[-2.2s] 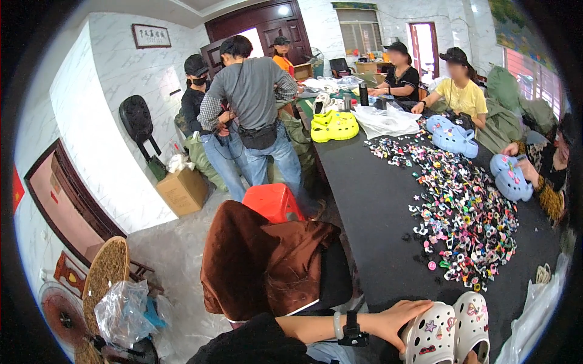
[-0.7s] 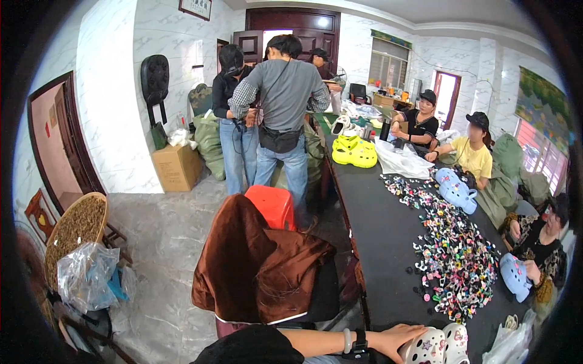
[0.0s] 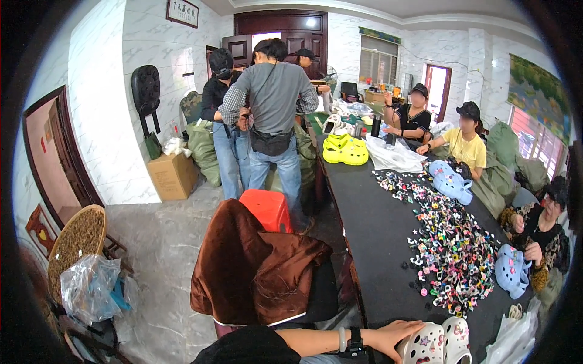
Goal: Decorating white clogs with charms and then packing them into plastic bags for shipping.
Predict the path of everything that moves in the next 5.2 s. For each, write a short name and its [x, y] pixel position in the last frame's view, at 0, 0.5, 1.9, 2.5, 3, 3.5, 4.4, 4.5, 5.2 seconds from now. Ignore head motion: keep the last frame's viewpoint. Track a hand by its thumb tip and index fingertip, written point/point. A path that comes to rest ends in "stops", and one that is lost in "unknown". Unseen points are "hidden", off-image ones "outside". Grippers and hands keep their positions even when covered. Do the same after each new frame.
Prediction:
white clog with charms: [422, 348] [420, 351] [429, 349] [419, 346] [431, 340] [425, 339] [430, 337] [434, 333] [448, 328]
white clog with charms: [456, 340] [457, 344] [461, 344] [456, 344] [457, 343] [461, 348] outside outside [438, 361]
right hand: outside outside outside outside/[446, 362] outside outside outside outside outside

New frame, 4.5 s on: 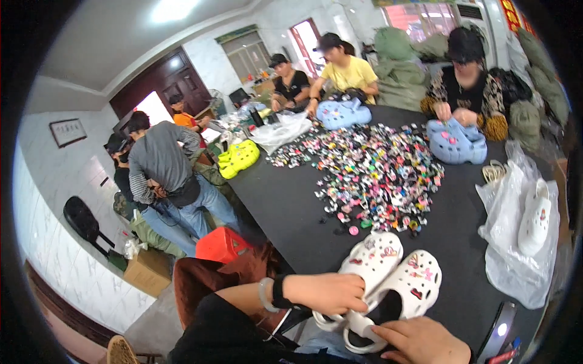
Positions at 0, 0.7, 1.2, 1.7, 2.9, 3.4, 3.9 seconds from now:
white clog with charms: [404, 296] [392, 295] [394, 292] [396, 291] [400, 293] [395, 294] [391, 289]
left hand: [346, 311]/[364, 310] [340, 315]/[359, 299] [342, 311]/[371, 286] [360, 304]/[383, 289] [376, 301]/[390, 283] [308, 295]/[333, 266] [317, 299]/[347, 262]
right hand: [390, 354]/[381, 327] [395, 351]/[391, 328] [369, 348]/[385, 307] [383, 327]/[394, 298] [398, 317]/[407, 288] [406, 308]/[409, 288] [378, 311]/[376, 293]

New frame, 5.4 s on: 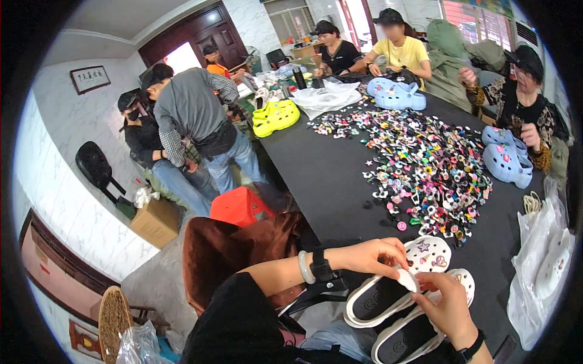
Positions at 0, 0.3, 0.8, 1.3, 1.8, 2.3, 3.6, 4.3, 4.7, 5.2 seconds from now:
white clog with charms: [401, 280] [402, 277] [408, 277] [409, 274] [408, 276] [419, 267] [368, 238] [304, 200] [308, 167] [316, 156]
white clog with charms: [428, 314] [428, 314] [431, 317] [431, 314] [430, 312] [406, 315] [363, 292] [316, 241] [319, 197] [336, 182]
left hand: [393, 283]/[410, 266] [400, 278]/[415, 259] [389, 301]/[396, 285] [408, 323]/[400, 293] [404, 321]/[396, 300] [387, 293]/[395, 279] [344, 272]/[354, 255] [295, 229]/[300, 219] [300, 184]/[301, 181] [313, 170]/[314, 167]
right hand: [415, 300]/[422, 281] [418, 297]/[424, 281] [448, 314]/[451, 294] [495, 320]/[503, 298] [504, 321]/[508, 303] [498, 321]/[507, 303] [495, 318]/[501, 300] [498, 311]/[498, 294] [495, 311]/[496, 294] [489, 308]/[489, 294]

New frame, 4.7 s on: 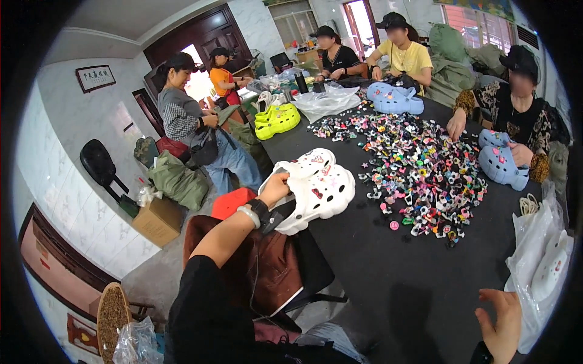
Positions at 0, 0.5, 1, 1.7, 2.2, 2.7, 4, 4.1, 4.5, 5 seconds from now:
white clog with charms: [304, 168] [313, 159] stops
white clog with charms: [315, 197] [332, 183] stops
left hand: [297, 185]/[298, 183] [310, 172]/[312, 169] [313, 189]/[306, 171] [305, 190]/[295, 172] stops
right hand: [485, 309]/[486, 292] [478, 307]/[479, 293] [478, 306]/[478, 292] [477, 303]/[477, 288] stops

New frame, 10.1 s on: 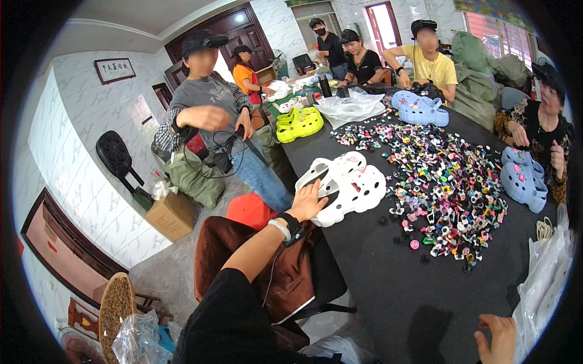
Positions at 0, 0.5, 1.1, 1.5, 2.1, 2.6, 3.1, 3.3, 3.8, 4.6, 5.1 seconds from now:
left hand: [326, 200]/[317, 180] [326, 200]/[316, 179] [325, 197]/[318, 180] [353, 236]/[354, 212] [365, 239]/[362, 219] [383, 248]/[372, 216] [408, 234]/[409, 212] [403, 213]/[402, 203] [400, 190]/[395, 179] [405, 181]/[404, 176] [409, 174]/[413, 171]
right hand: [483, 333]/[486, 317] [485, 335]/[488, 320] [495, 343]/[499, 326] [501, 346]/[505, 328] [497, 355]/[510, 334] [493, 357]/[508, 336] [493, 359]/[509, 338] [494, 363]/[511, 342] [492, 348]/[504, 336] [487, 359]/[500, 346] [481, 361]/[495, 348]

